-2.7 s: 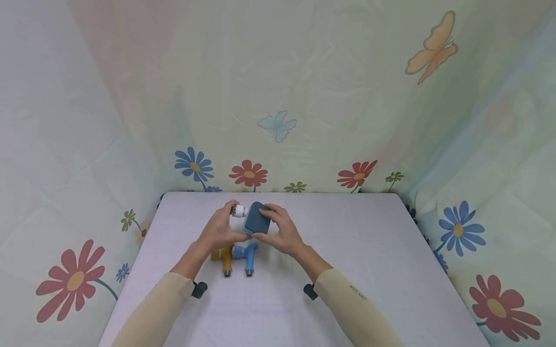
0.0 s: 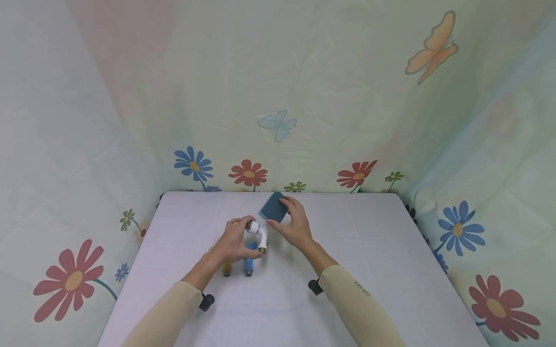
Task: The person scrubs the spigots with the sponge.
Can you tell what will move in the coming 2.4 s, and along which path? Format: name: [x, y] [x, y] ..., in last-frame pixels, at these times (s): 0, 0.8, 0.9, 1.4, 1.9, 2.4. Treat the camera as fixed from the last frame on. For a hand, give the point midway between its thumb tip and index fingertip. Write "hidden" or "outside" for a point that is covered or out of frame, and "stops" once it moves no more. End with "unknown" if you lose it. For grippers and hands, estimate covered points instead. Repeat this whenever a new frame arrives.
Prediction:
white plastic spigot: [260, 232] [270, 244] [271, 245] [272, 247] stops
blue scouring sponge: [274, 208] [281, 212] [282, 212] [290, 218] [294, 224] [294, 227]
left hand: [272, 236] [279, 248] [280, 249] [282, 252] [282, 255] [281, 258]
right hand: [286, 210] [295, 213] [296, 214] [305, 217] [309, 223] [309, 227]

